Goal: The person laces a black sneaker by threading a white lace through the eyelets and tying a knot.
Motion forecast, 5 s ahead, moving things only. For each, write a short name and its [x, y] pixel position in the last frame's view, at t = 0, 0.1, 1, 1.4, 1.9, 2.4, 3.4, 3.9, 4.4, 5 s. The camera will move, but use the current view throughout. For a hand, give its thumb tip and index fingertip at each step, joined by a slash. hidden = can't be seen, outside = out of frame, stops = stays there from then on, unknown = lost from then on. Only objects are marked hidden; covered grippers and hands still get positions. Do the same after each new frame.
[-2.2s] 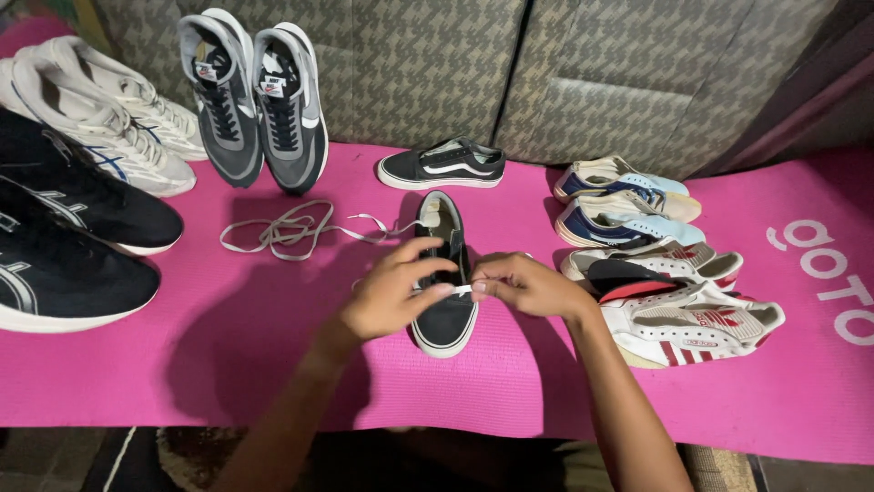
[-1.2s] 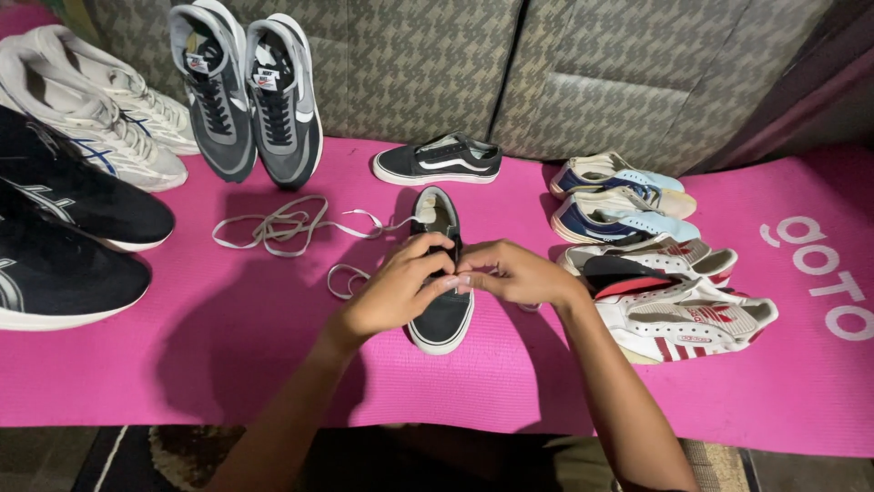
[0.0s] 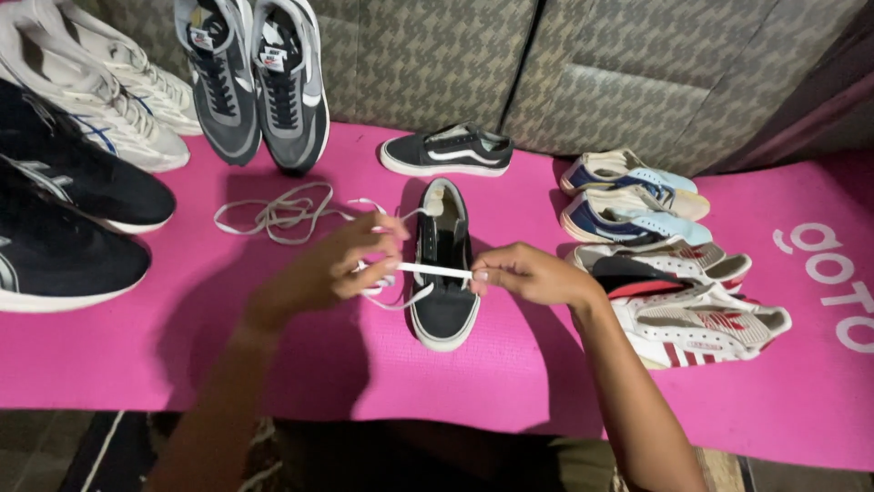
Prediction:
flat white shoelace: [410, 271] [393, 267] [358, 291] [344, 287] stops
left hand: [394, 269]/[389, 269] [357, 260]/[351, 266] [285, 271]/[288, 255] [448, 289]/[456, 272] [444, 290]/[450, 292] [444, 286]/[450, 285] [444, 275]/[450, 278] [450, 276]/[454, 272] [450, 284]/[454, 275] [447, 269]/[443, 272]
right hand: [475, 276]/[475, 291] [484, 277]/[482, 294] [486, 305]/[477, 306] [466, 299]/[460, 303] [460, 297]/[452, 299] [465, 295]/[457, 296] [455, 296]/[450, 292] [459, 291]/[453, 289] [458, 285]/[448, 276] [475, 257]/[457, 248]

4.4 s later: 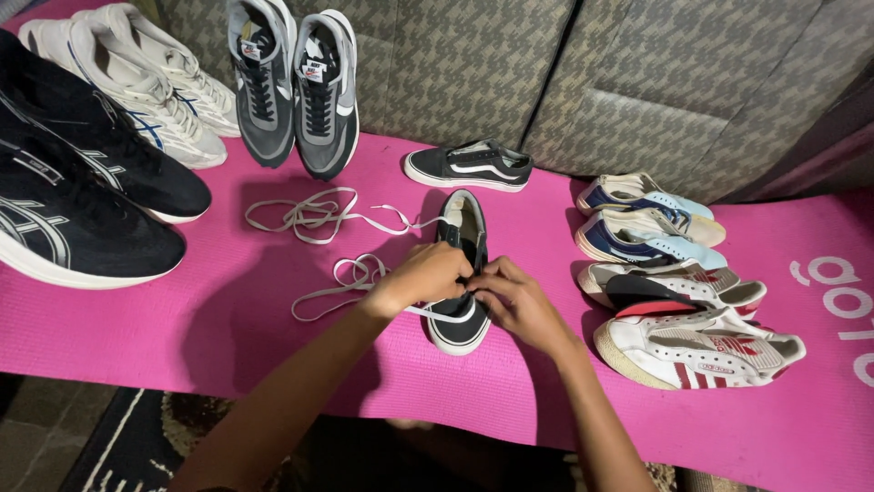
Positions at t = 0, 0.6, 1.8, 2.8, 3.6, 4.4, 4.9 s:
black low-top sneaker with white stripe: [460, 272] [460, 272] [465, 270] [468, 274] [478, 277] [494, 266] [494, 266]
flat white shoelace: [366, 287] [363, 287] [387, 294] [393, 298] [393, 298] [410, 306] [410, 303]
left hand: [465, 295]/[469, 287] [464, 280]/[459, 283] [482, 352]/[501, 342] [470, 362]/[459, 339] [465, 363]/[447, 327] [446, 241]/[449, 236] [428, 190]/[432, 190]
right hand: [475, 295]/[466, 286] [492, 270]/[475, 260] [470, 258]/[479, 253] [530, 232]/[524, 235] [501, 289]/[508, 267] [512, 245]/[513, 240] [554, 226]/[554, 217]

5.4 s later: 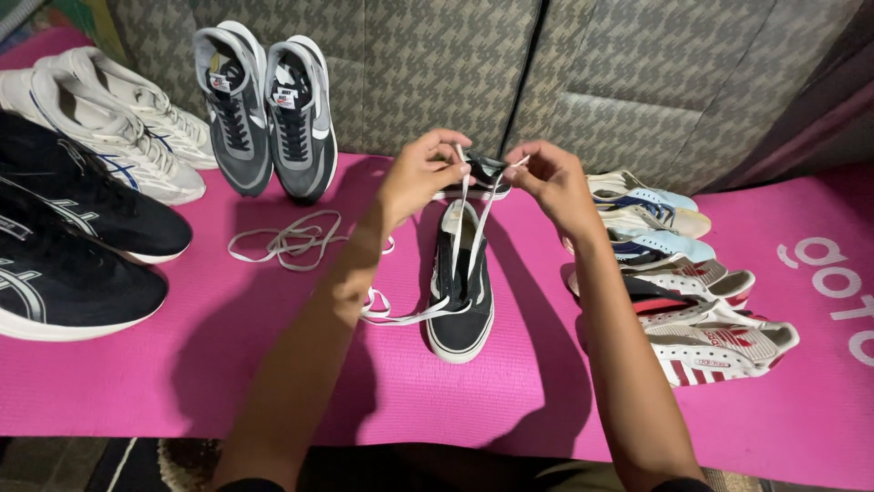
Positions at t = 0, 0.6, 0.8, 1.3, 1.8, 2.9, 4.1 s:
flat white shoelace: [448, 280] [456, 268] [457, 267] [456, 266] [455, 263] [456, 268] [467, 282]
left hand: [470, 172]/[468, 137] [482, 160]/[483, 139] [485, 160]/[484, 139] [477, 162]/[476, 145] [473, 168]/[468, 141] [474, 175]/[466, 146] [475, 369]/[494, 364]
right hand: [505, 175]/[506, 156] [487, 164]/[488, 154] [486, 168]/[488, 154] [479, 167]/[484, 154] [481, 162]/[482, 153] [478, 165]/[481, 157] [551, 88]/[552, 93]

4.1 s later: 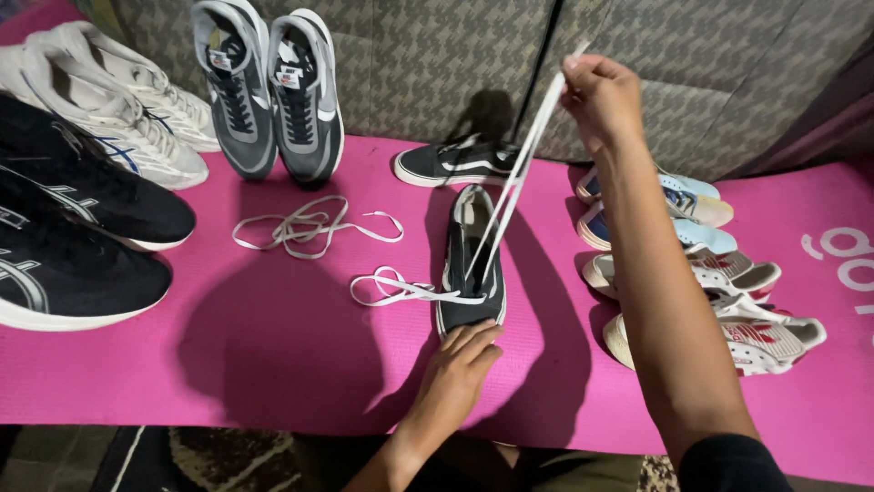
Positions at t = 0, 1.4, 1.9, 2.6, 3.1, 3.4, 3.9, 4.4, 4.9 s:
flat white shoelace: [474, 269] [457, 251] [437, 230] [443, 242] [503, 236] [508, 235] [544, 209] [555, 168] [491, 210]
left hand: [481, 359]/[502, 354] [467, 194]/[459, 151] [457, 152]/[473, 112] [433, 258]/[417, 226] [474, 314]/[436, 239] [476, 315]/[437, 240] [477, 302]/[439, 234] [594, 159]/[591, 138] [561, 135]/[549, 156]
right hand: [567, 62]/[569, 67] [509, 233]/[509, 226] [508, 232]/[511, 227] [503, 246]/[506, 240] [637, 145]/[641, 152] [640, 134]/[644, 138] [709, 70]/[717, 85] outside/[771, 5] [584, 152]/[571, 154]

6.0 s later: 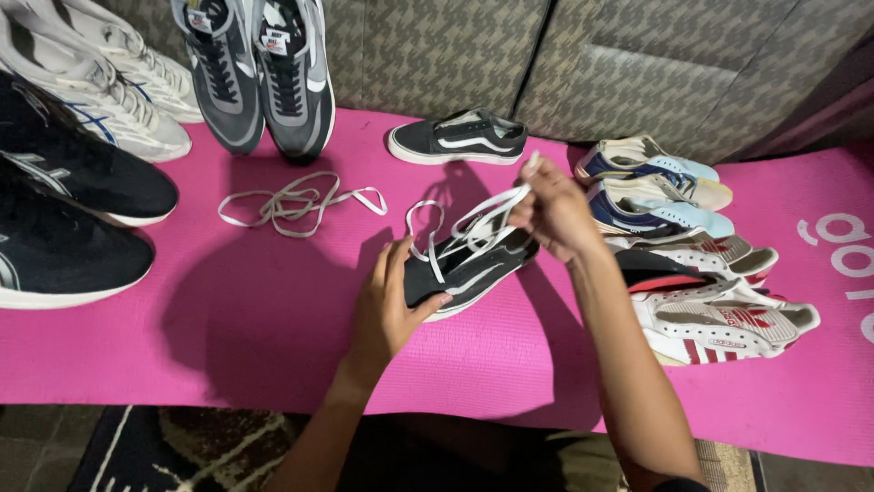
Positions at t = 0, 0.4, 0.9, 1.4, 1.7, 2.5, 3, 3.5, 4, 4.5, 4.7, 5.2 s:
black low-top sneaker with white stripe: [467, 269] [469, 264] [471, 260] [472, 258] [474, 258] [473, 262] [478, 256] [490, 262] stops
flat white shoelace: [478, 223] [542, 205] [580, 192] [578, 180] [584, 180] [582, 173] [542, 133] [417, 213] [364, 285] [370, 298] [372, 309] [367, 294]
left hand: [450, 296]/[413, 236] [450, 294]/[412, 234] [448, 290]/[424, 242] [444, 289]/[428, 245] [444, 290]/[429, 247] [448, 302]/[429, 253] [494, 320]/[443, 259] [479, 259]/[486, 259] [445, 289]/[463, 302] [405, 319]/[417, 311] [414, 351]/[412, 378] [468, 280]/[474, 275]
right hand: [530, 166]/[525, 173] [620, 133]/[616, 141] [681, 116]/[688, 128] [660, 94]/[668, 105] [673, 90]/[680, 100] [668, 68]/[676, 75] outside [374, 110]/[359, 111] [515, 229]/[524, 206] [515, 231]/[516, 206] [514, 229]/[516, 204] [509, 268]/[508, 252]

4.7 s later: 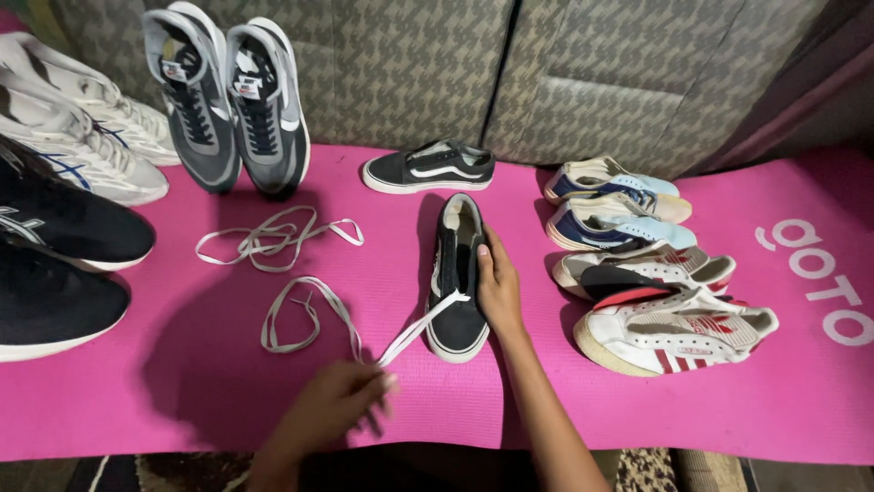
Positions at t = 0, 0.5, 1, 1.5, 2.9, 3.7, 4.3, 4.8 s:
flat white shoelace: [348, 331] [344, 317] [343, 317] [341, 308] [382, 308] [422, 291] [425, 300] [427, 300]
left hand: [391, 370]/[391, 397] [442, 298]/[448, 293] [445, 295]/[443, 290] [446, 289]/[445, 296] [460, 269]/[459, 287] [430, 259]/[431, 275] [438, 266]/[439, 285] [465, 270]/[467, 286]
right hand: [484, 246]/[485, 223] [480, 284]/[479, 269] [467, 300]/[466, 294] [465, 290]/[462, 284] [479, 287]/[473, 260] [551, 321]/[543, 298] [562, 323]/[551, 300] [480, 289]/[480, 267]

